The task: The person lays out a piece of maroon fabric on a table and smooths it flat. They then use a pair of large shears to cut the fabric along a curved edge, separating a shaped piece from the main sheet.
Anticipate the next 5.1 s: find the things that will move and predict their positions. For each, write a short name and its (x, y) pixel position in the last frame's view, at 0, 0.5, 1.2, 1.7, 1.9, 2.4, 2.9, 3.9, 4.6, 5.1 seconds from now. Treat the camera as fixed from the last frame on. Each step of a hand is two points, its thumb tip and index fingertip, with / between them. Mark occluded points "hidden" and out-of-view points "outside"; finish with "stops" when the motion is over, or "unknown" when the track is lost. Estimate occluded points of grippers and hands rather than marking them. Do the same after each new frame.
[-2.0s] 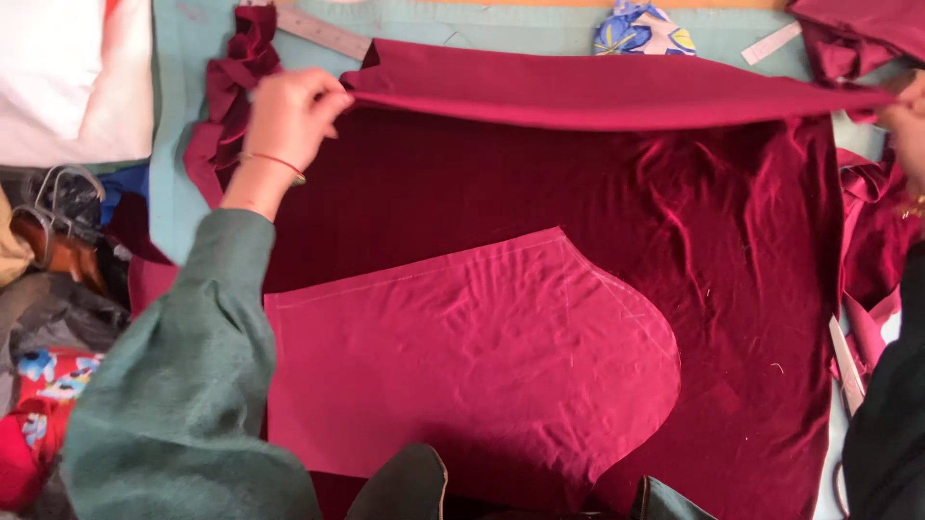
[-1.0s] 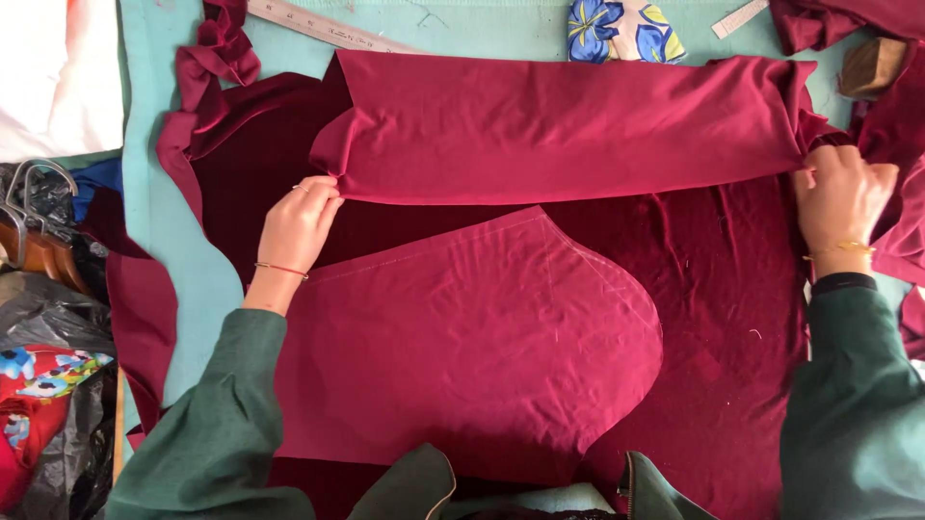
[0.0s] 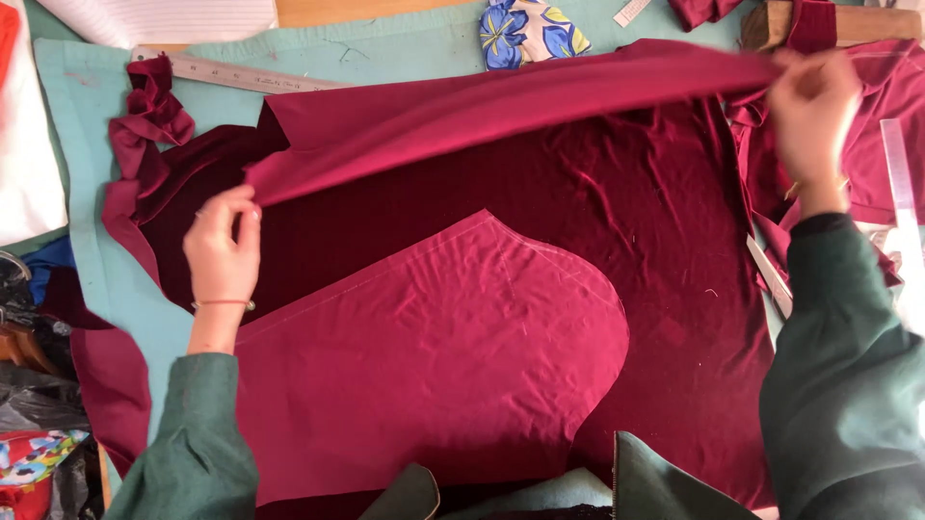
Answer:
large maroon velvet sheet: (460, 205) (464, 211) (461, 215) (457, 217) (457, 217) (456, 217) (459, 216) (461, 212) (461, 208) (475, 215)
left hand: (248, 209)/(251, 209) (284, 235)/(282, 238) (283, 239)/(279, 242) (280, 241)/(278, 244) (279, 242)/(278, 243) (279, 240)/(278, 243) (279, 240)/(278, 243) (282, 237)/(281, 237) (284, 237)/(282, 237) (291, 235)/(288, 222)
right hand: (778, 84)/(783, 80) (710, 171)/(713, 154) (708, 174)/(702, 153) (710, 177)/(702, 156) (710, 178)/(702, 157) (710, 177)/(702, 156) (710, 175)/(704, 156) (711, 174)/(704, 151) (770, 324)/(790, 299) (771, 449)/(785, 435)

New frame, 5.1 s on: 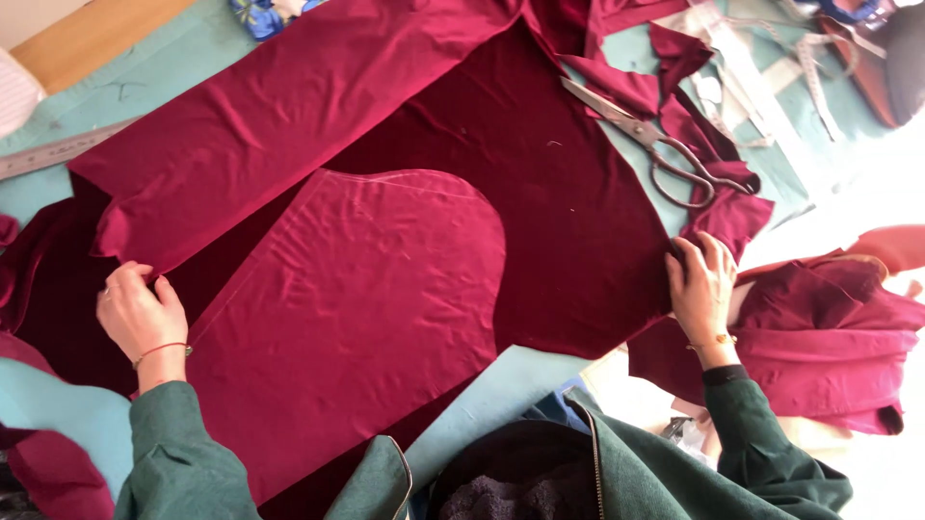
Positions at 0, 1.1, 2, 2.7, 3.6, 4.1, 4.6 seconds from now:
large maroon velvet sheet: (301, 181) (346, 162) (351, 159) (354, 162) (377, 148) (386, 149) (393, 147)
left hand: (160, 281)/(145, 270) (543, 93)/(558, 81) (482, 89)/(491, 99) (444, 105)/(454, 124) (535, 220)/(538, 219) (590, 296)/(590, 284) (600, 300)/(601, 292)
right hand: (670, 257)/(677, 239) (654, 265)/(654, 258) (642, 286)/(644, 279) (650, 323)/(654, 325) (665, 328)/(678, 307) (664, 352)/(674, 354) (704, 309)/(705, 302)

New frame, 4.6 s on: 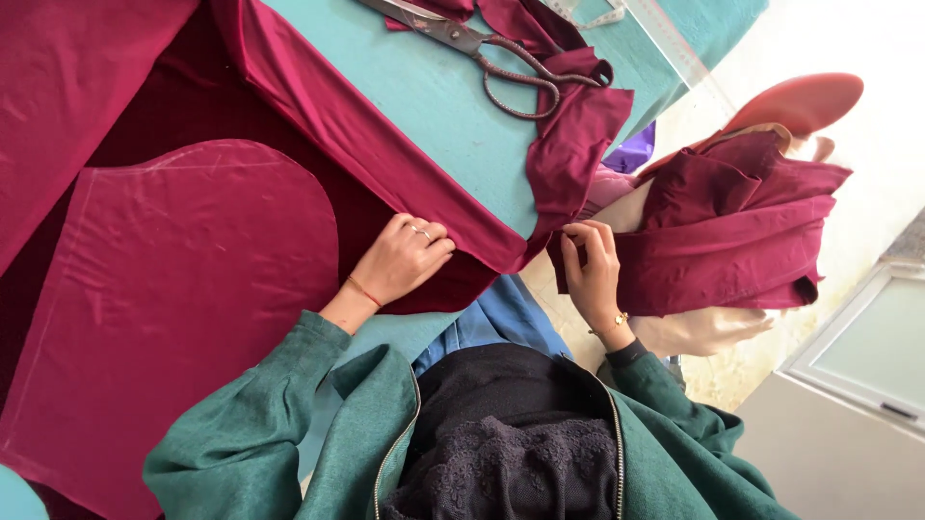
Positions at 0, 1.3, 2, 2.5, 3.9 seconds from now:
large maroon velvet sheet: (152, 130) (43, 254) stops
sleeve-shaped maroon fabric piece: (162, 311) (162, 311) (216, 315) (214, 319) (149, 370)
left hand: (452, 254)/(451, 245) (93, 486)/(76, 493) (32, 422)/outside (10, 425)/outside outside
right hand: (564, 240)/(564, 233) (228, 273)/(212, 258) (160, 208)/(149, 195) (129, 190)/(119, 177) (150, 236)/(121, 237)

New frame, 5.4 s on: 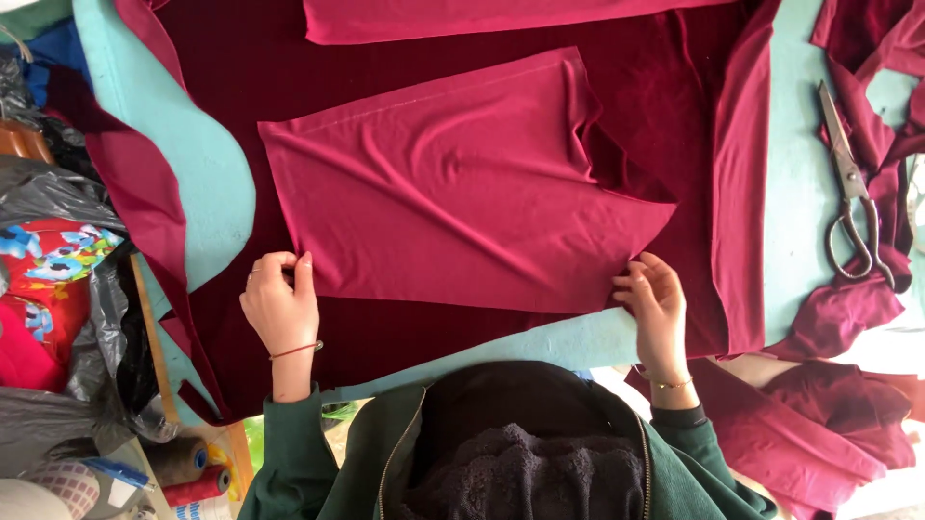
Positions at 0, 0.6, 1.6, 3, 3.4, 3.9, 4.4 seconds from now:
large maroon velvet sheet: (448, 58) (448, 58) (448, 58) (448, 58) (473, 50) (489, 44) (478, 47)
sleeve-shaped maroon fabric piece: (462, 195) (458, 181) (460, 201) (458, 174) (474, 179) stops
left hand: (310, 256)/(293, 265) (253, 226)/(248, 233) (283, 135)/(253, 113) (510, 231)/(514, 197) (542, 242)/(554, 204) (553, 245)/(564, 203) (596, 182)/(603, 141)
right hand: (634, 274)/(642, 256) (619, 272)/(622, 265) (566, 133)/(604, 98) (630, 205)/(641, 177) (741, 176)/(760, 150) (742, 191)/(745, 180) (643, 203)/(660, 173)

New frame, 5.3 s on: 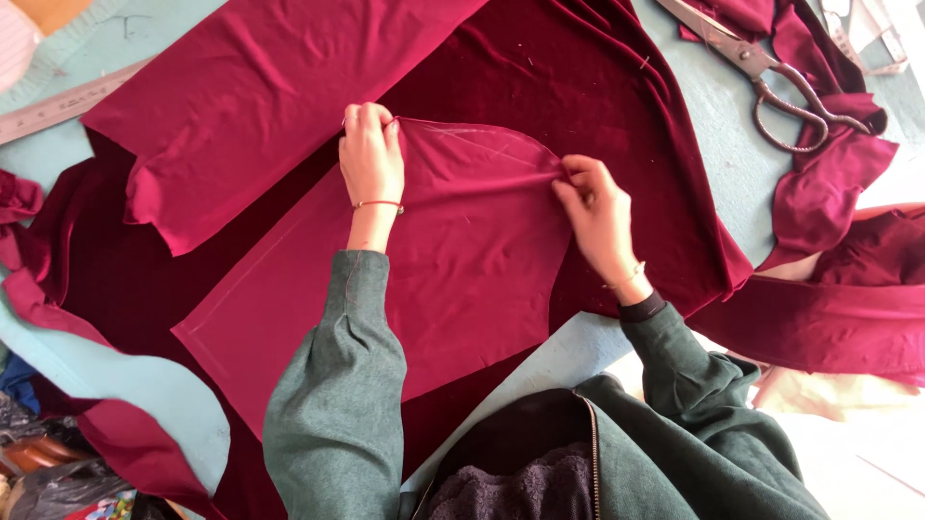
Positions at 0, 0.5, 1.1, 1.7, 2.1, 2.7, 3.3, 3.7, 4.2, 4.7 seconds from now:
sleeve-shaped maroon fabric piece: (397, 267) (397, 284) (399, 265) (377, 272) (379, 278) (404, 273) (390, 269) (395, 267) (386, 271) (381, 262)
left hand: (398, 125)/(389, 125) (391, 120)/(383, 122) (397, 127)/(389, 112) (501, 282)/(484, 241) (522, 325)/(508, 276) (301, 216)/(283, 221) (324, 252)/(267, 233) (281, 358)/(222, 364) (272, 428)/(257, 447) (263, 419)/(253, 432)
right hand: (561, 184)/(565, 164) (488, 251)/(478, 254) (562, 180)/(561, 167) (532, 152)/(538, 126) (531, 124)/(540, 112) (397, 120)/(407, 114) (406, 135)/(397, 97) (519, 159)/(534, 107) (580, 272)/(576, 245) (549, 303)/(555, 276)

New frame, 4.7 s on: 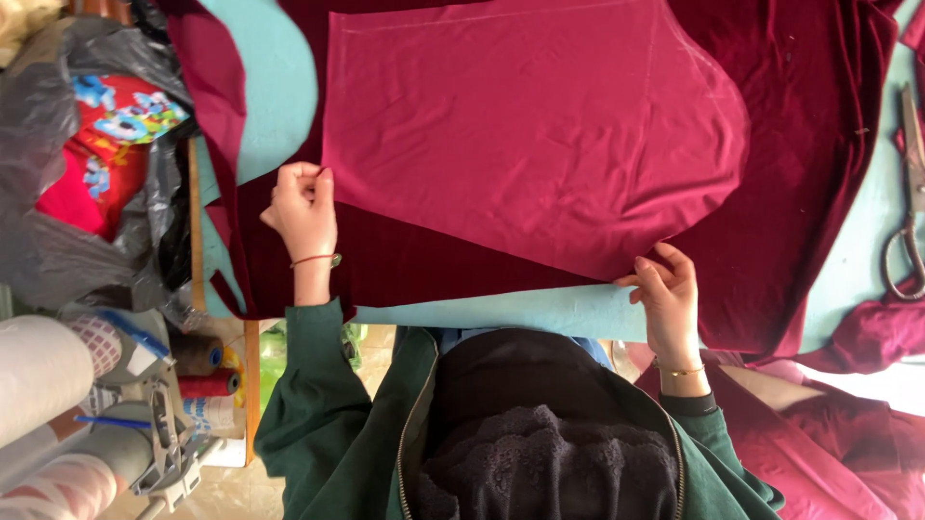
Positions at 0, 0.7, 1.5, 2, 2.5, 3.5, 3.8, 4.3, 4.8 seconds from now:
sleeve-shaped maroon fabric piece: (528, 127) (534, 133) (537, 137) (533, 145) (529, 150) (523, 150) (526, 154) (520, 144) (511, 140)
left hand: (329, 170)/(313, 173) (316, 168)/(298, 162) (328, 181)/(309, 171) (314, 189)/(302, 177) (331, 165)/(312, 149) (323, 45)/(313, 52) (337, 59)/(330, 56) (490, 199)/(479, 151) (619, 247)/(624, 216)
right hand: (641, 262)/(657, 247) (638, 254)/(641, 245) (624, 264)/(621, 255) (652, 258)/(651, 246) (635, 257)/(639, 245) (664, 16)/(669, 6) (645, 21)/(651, 9) (716, 188)/(736, 175) (712, 183)/(733, 189)

